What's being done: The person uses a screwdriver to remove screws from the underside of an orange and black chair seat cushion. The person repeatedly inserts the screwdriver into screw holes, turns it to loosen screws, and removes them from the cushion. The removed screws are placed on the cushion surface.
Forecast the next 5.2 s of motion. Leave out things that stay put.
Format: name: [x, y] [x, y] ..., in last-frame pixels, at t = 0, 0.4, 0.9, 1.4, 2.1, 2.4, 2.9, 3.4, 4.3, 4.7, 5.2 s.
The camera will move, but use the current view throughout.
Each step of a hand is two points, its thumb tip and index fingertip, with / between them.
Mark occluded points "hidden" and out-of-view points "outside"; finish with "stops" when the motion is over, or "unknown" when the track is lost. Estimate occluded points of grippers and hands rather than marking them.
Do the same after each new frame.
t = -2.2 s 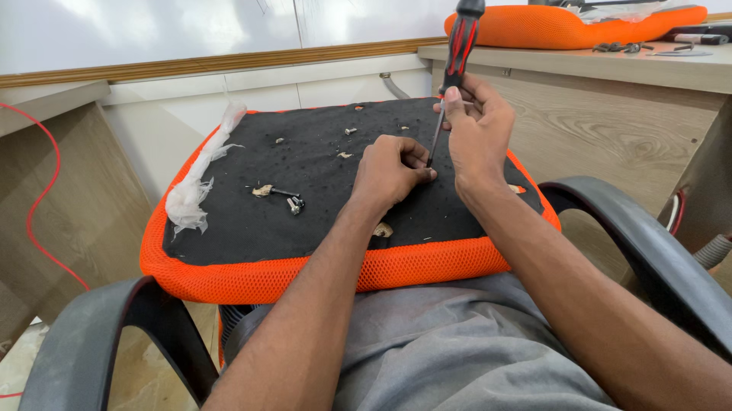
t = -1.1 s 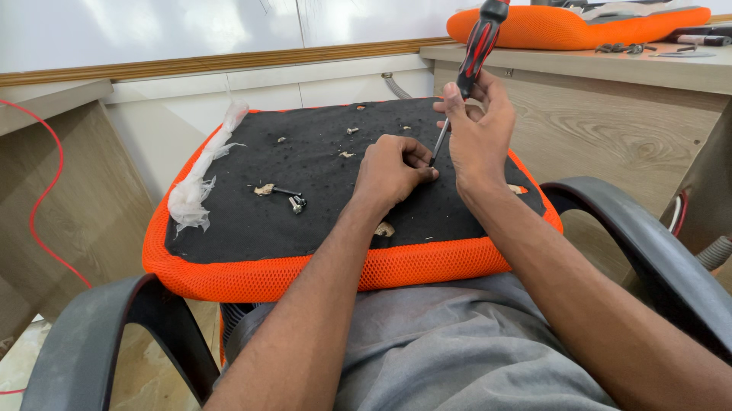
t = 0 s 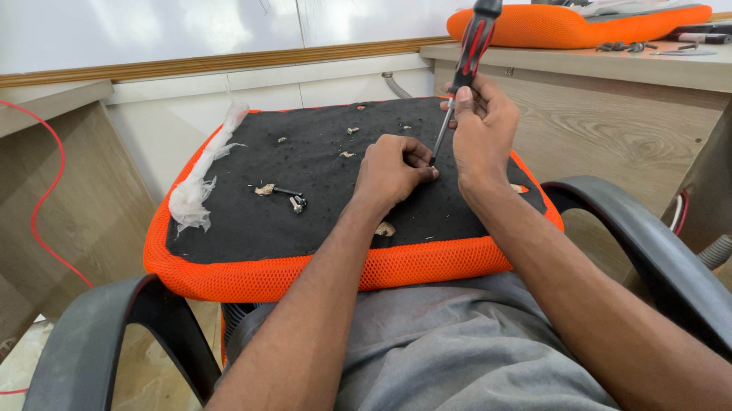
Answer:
red and black screwdriver: [463, 80] [471, 81] [470, 81] [460, 80] [456, 79] [460, 79] [465, 79] [465, 81] [474, 80] [464, 79] [442, 78]
right hand: [461, 89]/[457, 75] [457, 85]/[458, 83] [451, 87]/[457, 80] [449, 87]/[457, 74] [442, 89]/[448, 78] [460, 87]/[453, 74] [461, 91]/[459, 75] [463, 84]/[456, 74] [459, 87]/[456, 81] [446, 81]/[451, 76] [445, 82]/[439, 77]

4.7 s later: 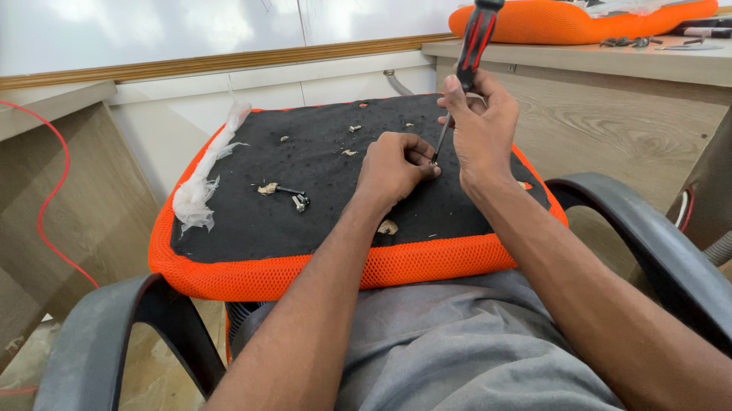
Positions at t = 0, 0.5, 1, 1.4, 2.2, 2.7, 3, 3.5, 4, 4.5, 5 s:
red and black screwdriver: [465, 75] [443, 74] [440, 76] [454, 76] [447, 65] [447, 64] [447, 70] [452, 67] [441, 64] [434, 67] [446, 62]
left hand: [436, 173]/[430, 156] [436, 174]/[431, 159] [437, 173]/[432, 157] [441, 152]/[435, 152] [443, 148]/[434, 150] [444, 150]/[437, 150] [443, 157]/[433, 158] [446, 148]/[437, 152] [441, 131]/[437, 134] [444, 135]/[428, 141] [444, 124]/[442, 132]
right hand: [447, 77]/[452, 72] [446, 79]/[439, 74] [449, 79]/[447, 63] [470, 74]/[453, 64] [449, 62]/[440, 51] [439, 66]/[442, 57] [449, 72]/[444, 52] [448, 71]/[448, 55] [443, 61]/[443, 51] [431, 69]/[429, 55] [437, 58]/[434, 57]

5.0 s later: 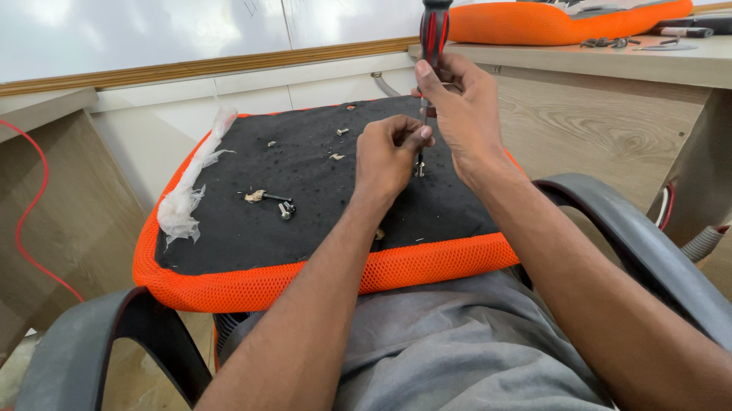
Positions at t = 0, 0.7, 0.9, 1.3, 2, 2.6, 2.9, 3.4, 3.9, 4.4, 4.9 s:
red and black screwdriver: [429, 69] [442, 69] [428, 69] [427, 73] [425, 71] [430, 71] [434, 75] [444, 75] [407, 79] [426, 74] [428, 70]
left hand: [429, 129]/[427, 137] [431, 129]/[432, 126] [429, 133]/[422, 127] [426, 134]/[421, 121] [432, 129]/[430, 117] [428, 133]/[432, 120] [426, 140]/[422, 129] [435, 137]/[439, 129] [428, 138]/[422, 130] [425, 130]/[432, 127] [432, 130]/[433, 124]
right hand: [419, 65]/[417, 63] [434, 60]/[422, 57] [426, 63]/[412, 64] [421, 82]/[414, 74] [421, 83]/[415, 73] [411, 76]/[420, 56] [413, 72]/[420, 65] [435, 68]/[429, 59] [407, 89]/[414, 83] [427, 74]/[414, 78] [429, 68]/[416, 70]

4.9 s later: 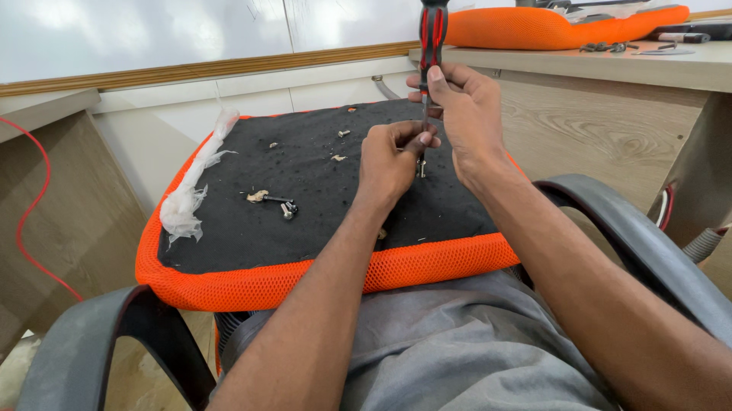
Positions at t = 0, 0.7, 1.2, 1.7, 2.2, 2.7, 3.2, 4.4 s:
left hand: [434, 130]/[435, 124] [431, 135]/[432, 130] [435, 141]/[429, 139] [437, 141]/[425, 134] [431, 137]/[426, 134] [433, 135]/[428, 130] [398, 121]/[396, 121] [435, 132]/[437, 114]

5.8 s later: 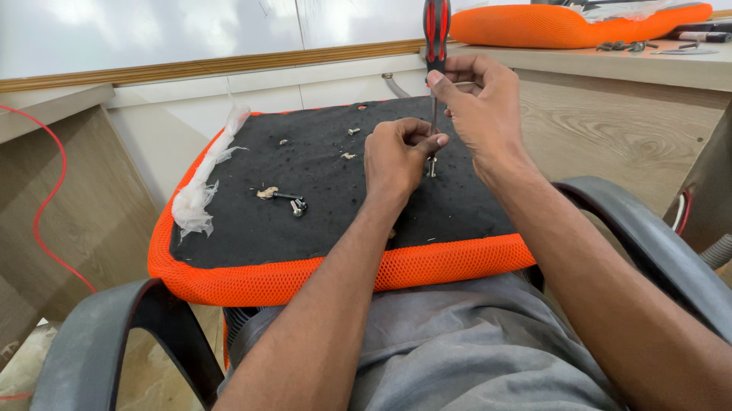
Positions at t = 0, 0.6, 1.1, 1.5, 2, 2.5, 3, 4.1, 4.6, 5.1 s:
red and black screwdriver: [435, 66] [450, 61] [456, 60] [461, 61] [463, 66] [459, 63] [455, 61] stops
right hand: [431, 75]/[438, 69] [447, 65]/[436, 69] [457, 65]/[442, 68] [449, 68]/[451, 52] [448, 66]/[455, 43] [449, 64]/[455, 47] [447, 65]/[443, 52] [453, 67]/[455, 55] [459, 67]/[452, 49] [440, 61]/[448, 58]

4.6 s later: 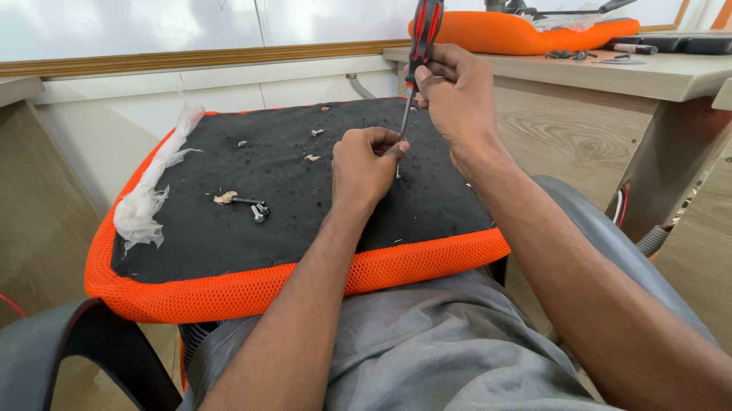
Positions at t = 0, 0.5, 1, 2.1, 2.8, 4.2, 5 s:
right hand: [420, 69]/[413, 52] [401, 63]/[409, 60] [401, 72]/[406, 66] [411, 74]/[408, 63] [410, 72]/[431, 52] [409, 76]/[414, 55] [398, 76]/[405, 65]

